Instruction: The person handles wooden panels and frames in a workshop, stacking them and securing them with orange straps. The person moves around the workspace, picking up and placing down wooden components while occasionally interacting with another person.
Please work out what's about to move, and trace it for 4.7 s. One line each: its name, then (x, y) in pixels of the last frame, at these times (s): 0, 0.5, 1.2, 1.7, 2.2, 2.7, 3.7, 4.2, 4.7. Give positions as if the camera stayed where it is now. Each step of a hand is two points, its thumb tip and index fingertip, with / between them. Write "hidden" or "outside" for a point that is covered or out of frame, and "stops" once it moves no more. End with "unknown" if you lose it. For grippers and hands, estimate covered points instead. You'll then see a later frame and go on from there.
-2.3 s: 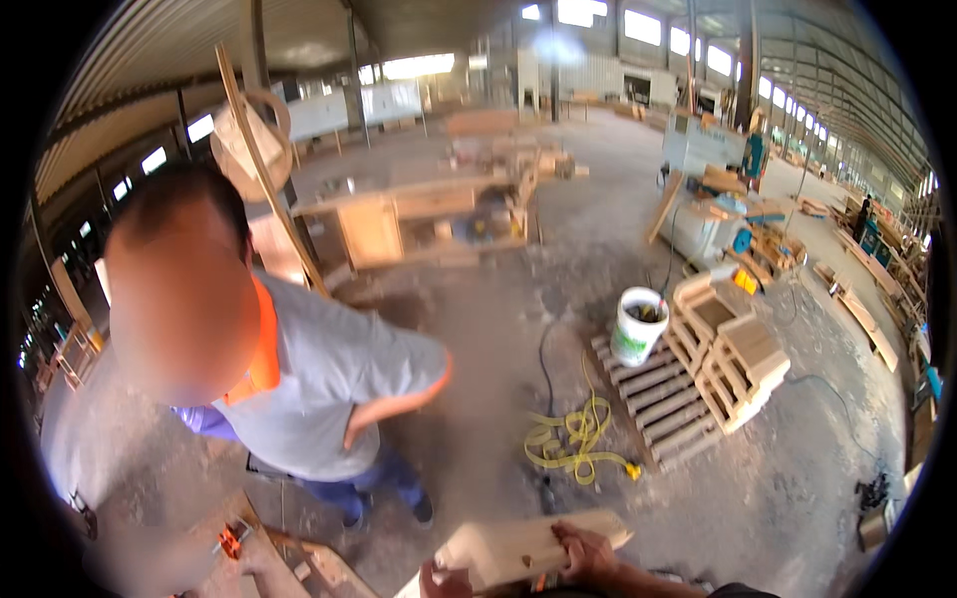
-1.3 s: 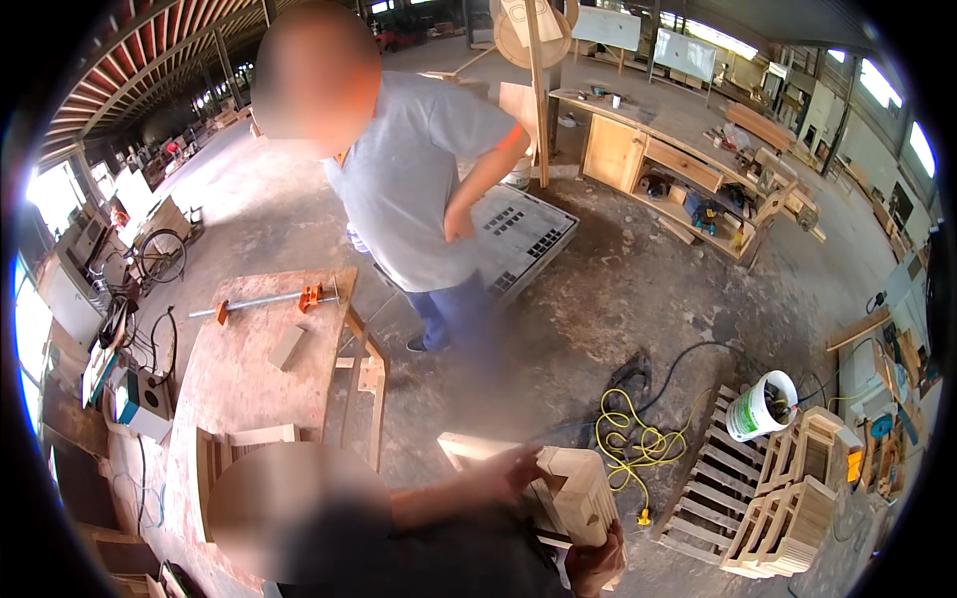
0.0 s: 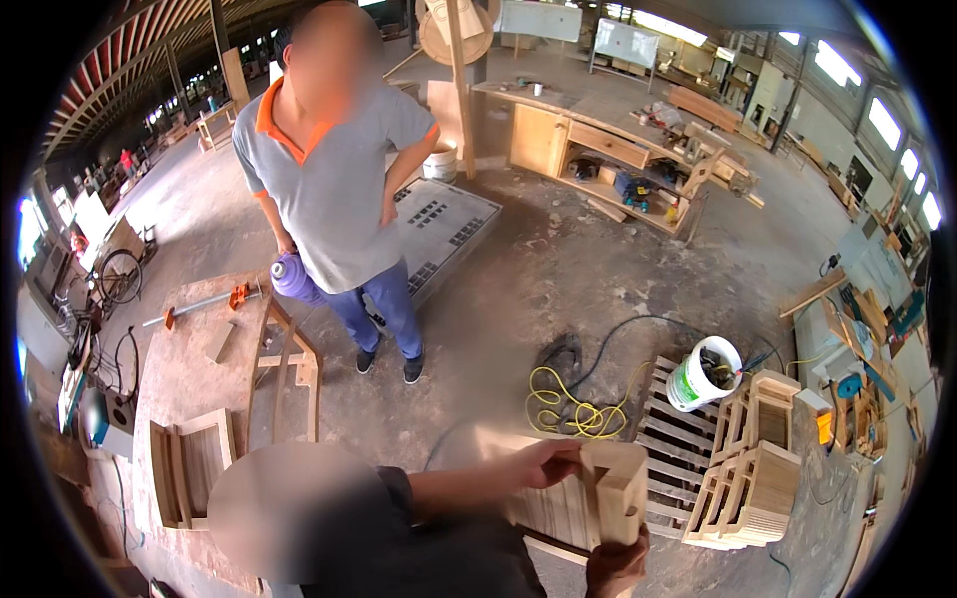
wooden panel with curved fluted edge: (568, 490) (646, 460) (709, 450) (730, 462) (725, 456) (737, 457) (789, 506) (806, 500) (821, 509)
left hand: (585, 454)/(593, 454) (594, 534)/(576, 548) (607, 461)/(621, 445) (632, 463)/(628, 456) (643, 463)/(639, 464) (652, 508)/(648, 506) (758, 512)/(753, 512) (803, 531)/(797, 521) (802, 511)/(794, 508)
right hand: (626, 545)/(644, 528) (693, 515)/(723, 511) (707, 547)/(732, 545) (726, 552)/(726, 553) (733, 541)/(726, 544) (797, 465)/(783, 455) (788, 484)/(772, 474) (791, 509)/(778, 502) (829, 528)/(819, 531)

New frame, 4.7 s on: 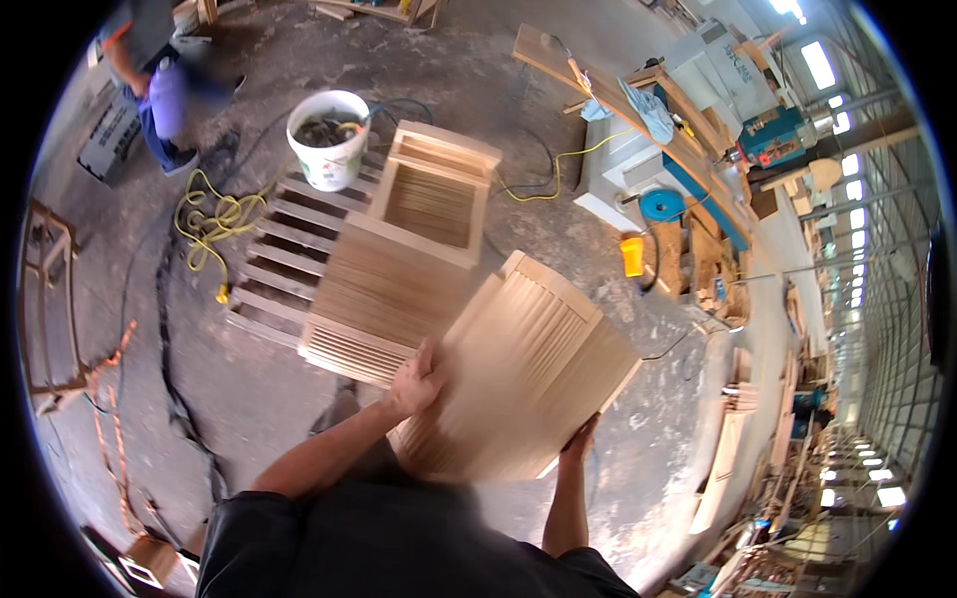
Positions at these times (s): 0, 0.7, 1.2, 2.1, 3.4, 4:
wooden panel with curved fluted edge: (516, 374) (580, 308) (544, 245) (437, 185) (446, 179) (446, 179)
left hand: (451, 363)/(440, 352) (498, 324)/(482, 328) (511, 279)/(487, 286) (409, 257)/(409, 261) (446, 479)/(443, 477) (441, 523)/(439, 521)
right hand: (597, 413)/(586, 410) (656, 303)/(653, 302) (607, 193)/(609, 206) (457, 150)/(467, 154) (430, 341)/(414, 309) (438, 365)/(419, 333)

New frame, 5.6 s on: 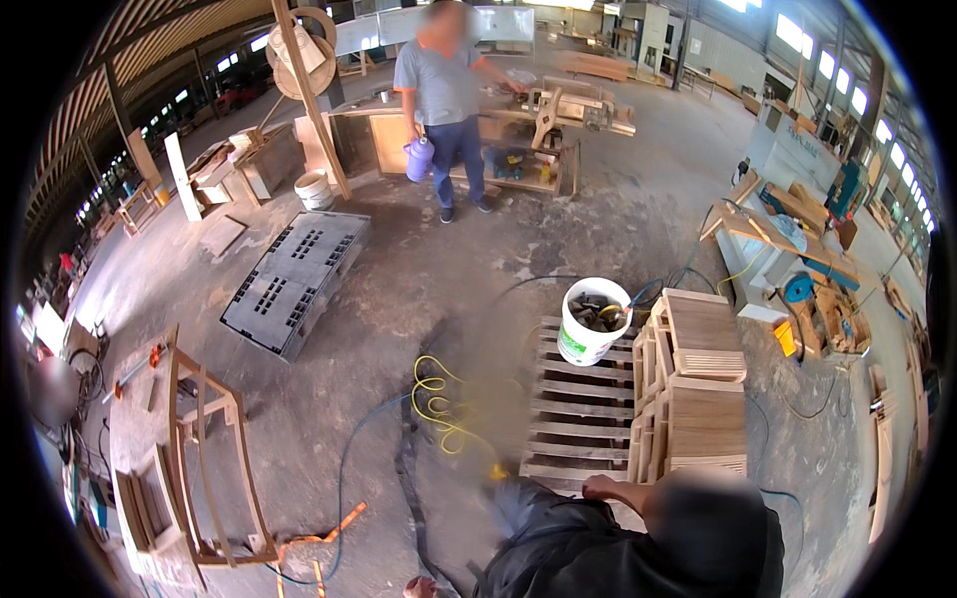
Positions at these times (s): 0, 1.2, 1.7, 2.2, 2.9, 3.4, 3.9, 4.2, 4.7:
left hand: (421, 577)/(423, 575) (399, 370)/(398, 376) (383, 309)/(381, 313) (399, 290)/(395, 295) (432, 231)/(432, 233) (427, 247)/(427, 247) (454, 261)/(453, 266) (462, 273)/(461, 278) (467, 250)/(472, 256)
right hand: (586, 497)/(588, 496) (547, 434)/(552, 439) (513, 348)/(518, 355) (546, 282)/(545, 285) (596, 204)/(595, 202) (595, 107)/(600, 111) (566, 112)/(577, 124) stops

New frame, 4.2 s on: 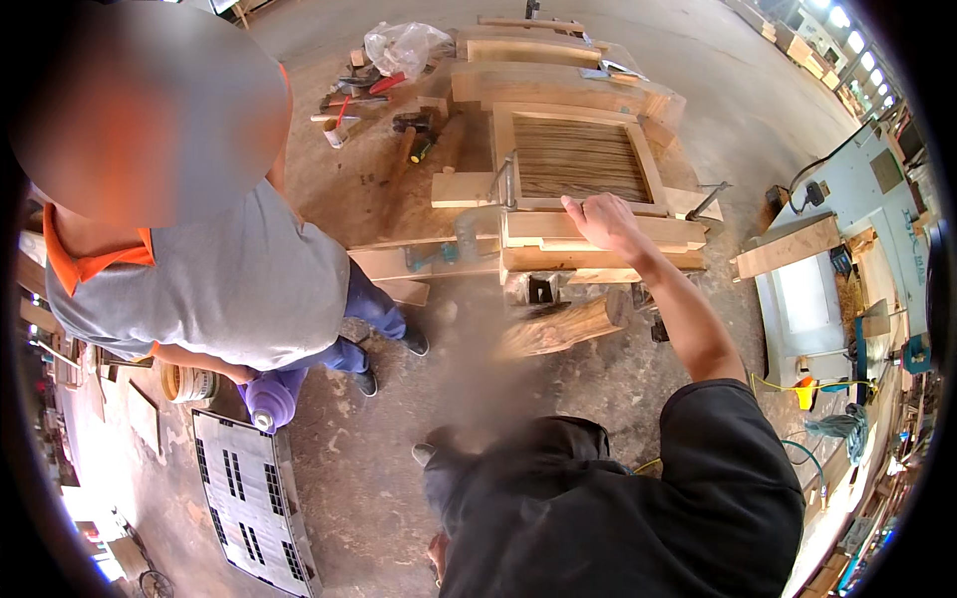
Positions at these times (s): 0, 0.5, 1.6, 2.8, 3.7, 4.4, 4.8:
left hand: (448, 536)/(448, 538) (444, 531)/(452, 527) (431, 560)/(433, 557) (494, 571)/(492, 571) (523, 581)/(523, 579) outside outside
right hand: (566, 200)/(593, 227) (578, 200)/(594, 219) (466, 329)/(459, 308) (452, 437)/(457, 438) (360, 555)/(363, 553) outside outside

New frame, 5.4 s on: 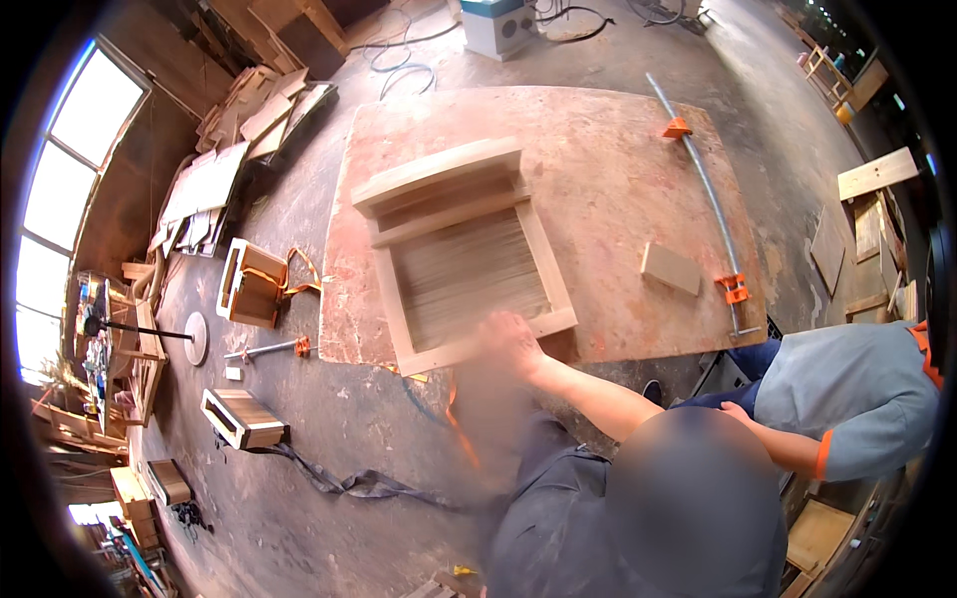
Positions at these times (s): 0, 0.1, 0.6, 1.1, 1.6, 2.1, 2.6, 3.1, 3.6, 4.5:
wooden panel with curved fluted edge: (464, 254) (462, 255) (434, 281) (401, 314) (440, 414) (434, 449) (391, 473) (404, 457) (441, 407) (332, 562)
left hand: (487, 569)/(488, 569) (474, 564)/(476, 563) (440, 502)/(436, 497) (384, 404)/(409, 368) (356, 451)/(386, 432) (377, 491)/(401, 475) (365, 517)/(377, 491) (365, 497)/(357, 474) (392, 477)/(381, 451) (359, 580)/(368, 569)
right hand: (491, 349)/(488, 331) (493, 354)/(489, 339) (508, 306)/(505, 306) (526, 184)/(527, 180) (526, 294)/(532, 299) (510, 319)/(515, 328) (480, 323)/(493, 319) (550, 270)/(532, 259) (556, 270)/(550, 269) (279, 434)/(256, 407)

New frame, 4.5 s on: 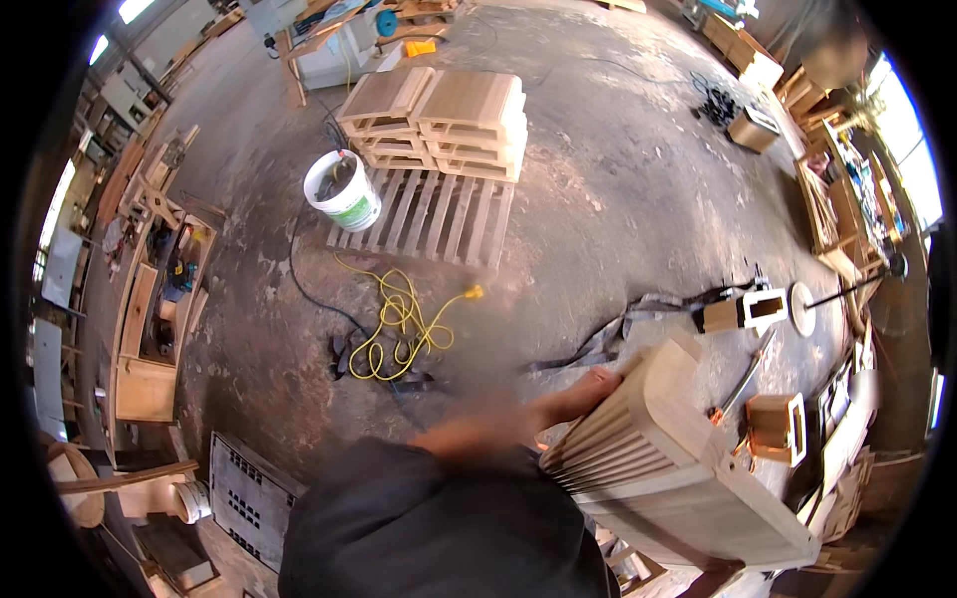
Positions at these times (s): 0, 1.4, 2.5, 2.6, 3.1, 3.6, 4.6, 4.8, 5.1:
wooden panel with curved fluted edge: (673, 471) (527, 55) (390, 72) (392, 79) (391, 91) (391, 91) hidden hidden hidden
left hand: (622, 380)/(618, 401) (502, 151)/(520, 140) (628, 234)/(630, 234) (632, 229)/(633, 230) (660, 193)/(661, 193) (674, 174)/(672, 174) (673, 160)/(671, 161) (692, 182)/(691, 183) (706, 216)/(705, 214)
right hand: (729, 531)/(750, 522) (584, 58)/(572, 56) (423, 108)/(420, 108) (430, 116)/(426, 116) (456, 143)/(451, 145) (510, 143)/(509, 146) (582, 215)/(579, 220) (610, 216)/(606, 223) (607, 232)/(603, 237)

